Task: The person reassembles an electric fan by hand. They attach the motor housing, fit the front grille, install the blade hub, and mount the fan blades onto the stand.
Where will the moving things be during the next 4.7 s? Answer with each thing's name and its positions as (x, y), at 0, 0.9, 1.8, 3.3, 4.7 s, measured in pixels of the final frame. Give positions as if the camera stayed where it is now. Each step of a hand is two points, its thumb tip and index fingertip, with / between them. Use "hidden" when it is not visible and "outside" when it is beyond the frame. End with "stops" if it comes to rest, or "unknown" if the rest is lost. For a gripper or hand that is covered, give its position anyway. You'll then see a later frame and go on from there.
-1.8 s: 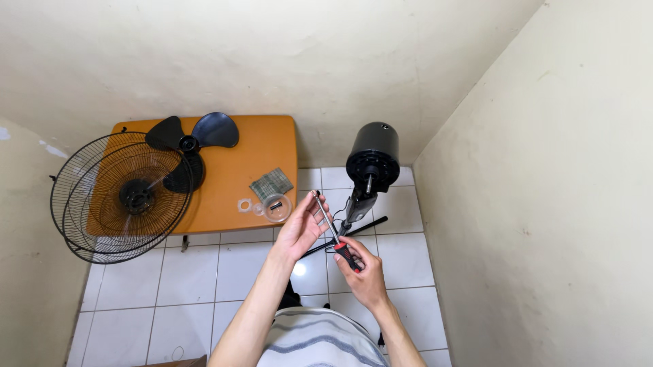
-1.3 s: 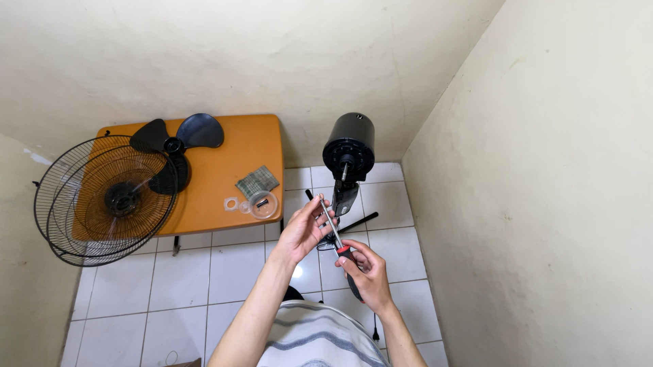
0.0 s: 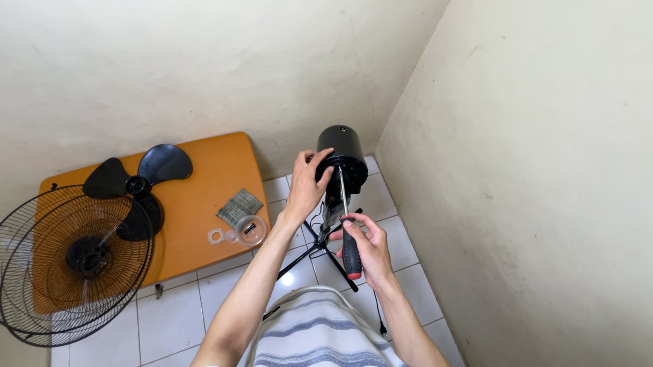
right hand: (347, 223)/(343, 217) (352, 212)/(341, 211) (351, 217)/(345, 224) (357, 215)/(342, 220) (353, 210)/(343, 217)

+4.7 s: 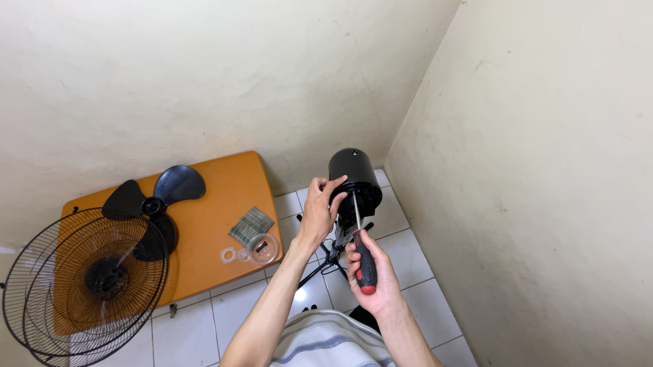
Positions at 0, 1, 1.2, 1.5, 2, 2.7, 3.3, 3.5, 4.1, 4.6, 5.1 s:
red and black screwdriver: (362, 247) (361, 244) (361, 243) (357, 243) (358, 239) (361, 246) (345, 276) (327, 267) (256, 233) (246, 227) (241, 231)
left hand: (345, 196)/(343, 178) (343, 194)/(341, 176) (343, 194)/(340, 176) (342, 194)/(340, 175) (342, 193)/(340, 175) (345, 195)/(343, 176) (320, 223)/(313, 204) (291, 252)/(281, 237) (239, 261)/(222, 246) (244, 248)/(227, 232) (260, 254)/(247, 238)
right hand: (366, 231)/(357, 239) (371, 228)/(354, 240) (369, 232)/(353, 235) (365, 232)/(348, 237) (366, 231)/(347, 230) (369, 236)/(348, 235) (351, 268)/(336, 269) (326, 266)/(324, 259) (263, 242)/(262, 229) (256, 231)/(249, 224) (261, 235)/(256, 229)

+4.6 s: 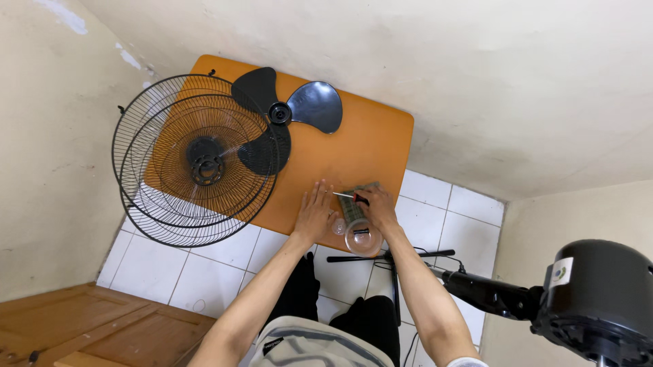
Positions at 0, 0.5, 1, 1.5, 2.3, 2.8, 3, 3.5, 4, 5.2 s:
small black oscillation knob: (360, 231) (360, 231) (355, 231) (367, 224) (462, 309) outside outside outside outside (637, 287)
left hand: (336, 215)/(329, 186) (346, 230)/(342, 204) (345, 245)/(342, 217) (353, 228)/(356, 210) (435, 288)/(435, 270) (553, 361)/(528, 336) outside/(562, 351) outside outside/(615, 353) (584, 320)/(544, 241)
right hand: (359, 205)/(357, 192) (362, 214)/(361, 204) (359, 236)/(358, 229) (363, 229)/(366, 220) (470, 295)/(450, 270) outside/(569, 344) outside outside outside/(652, 352) (635, 284)/(627, 264)

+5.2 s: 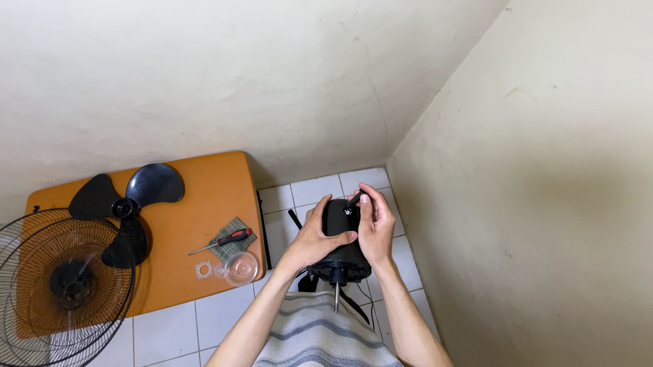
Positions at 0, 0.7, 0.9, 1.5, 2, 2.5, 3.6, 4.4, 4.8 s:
small black oscillation knob: (354, 200) (355, 225) (353, 226) (348, 225) (350, 228) (350, 225) (348, 223) (344, 213) (344, 213)
left hand: (354, 238)/(326, 196) (351, 263)/(331, 214) (352, 263)/(332, 214) (354, 261)/(335, 214) (355, 258)/(335, 212) (354, 254)/(334, 209) (348, 243)/(332, 207) (338, 236)/(315, 206) (338, 239)/(312, 206)
right hand: (364, 196)/(360, 185) (362, 224)/(359, 213) (359, 223)/(356, 213) (352, 223)/(350, 212) (354, 217)/(350, 218) (352, 221)/(348, 213) (353, 217)/(345, 213) (349, 235)/(365, 216) (349, 237)/(363, 212)

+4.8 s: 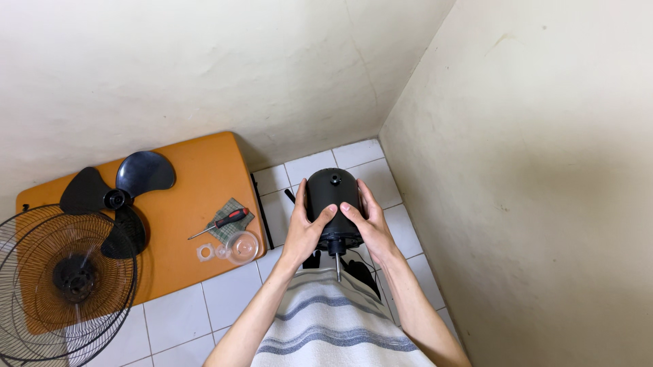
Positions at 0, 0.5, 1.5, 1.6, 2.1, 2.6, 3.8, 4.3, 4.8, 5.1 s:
left hand: (333, 208)/(304, 179) (341, 222)/(300, 185) (336, 213)/(322, 182) (334, 211)/(323, 182) (334, 204)/(322, 177) (335, 203)/(323, 180) (329, 207)/(315, 186) (321, 215)/(314, 192) (267, 245)/(258, 221) (191, 261)/(181, 242)
right hand: (344, 205)/(357, 181) (349, 218)/(356, 182) (348, 200)/(347, 179) (341, 195)/(342, 177) (336, 188)/(339, 178) (335, 186)/(339, 176) (348, 199)/(351, 175) (362, 201)/(360, 181) (306, 247)/(307, 215) (208, 261)/(208, 229)

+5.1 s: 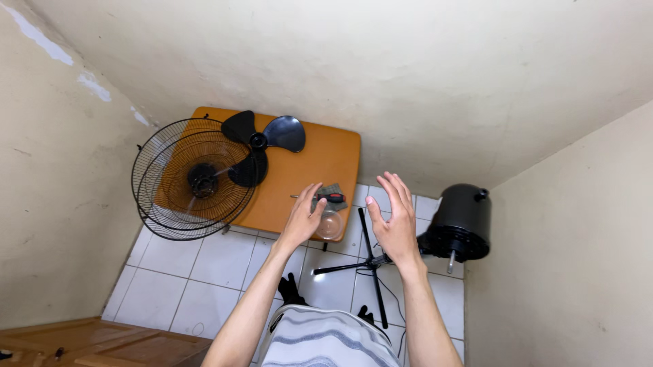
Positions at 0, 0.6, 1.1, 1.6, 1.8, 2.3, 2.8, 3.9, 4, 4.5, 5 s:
black wire fan grille with open centre ring: (200, 183) (200, 183) (200, 183) (200, 183) (210, 174) (210, 174) (216, 167) (330, 206) (358, 214) (420, 261) (452, 283)
left hand: (324, 201)/(319, 185) (267, 189)/(260, 174) (272, 195)/(263, 177) (272, 194)/(262, 179) (266, 191)/(257, 180) (240, 188)/(229, 182) (225, 189)/(212, 183) (368, 165)/(365, 151) (383, 175)/(382, 162) (422, 193)/(415, 180) (420, 195)/(416, 186)
right hand: (369, 200)/(379, 179) (297, 181)/(305, 170) (291, 191)/(298, 187) (282, 175)/(286, 175) (274, 168)/(279, 173) (269, 173)/(271, 178) (279, 165)/(280, 169) (389, 184)/(398, 173) (409, 202)/(426, 186) (484, 270)/(501, 250) (531, 270)/(533, 257)

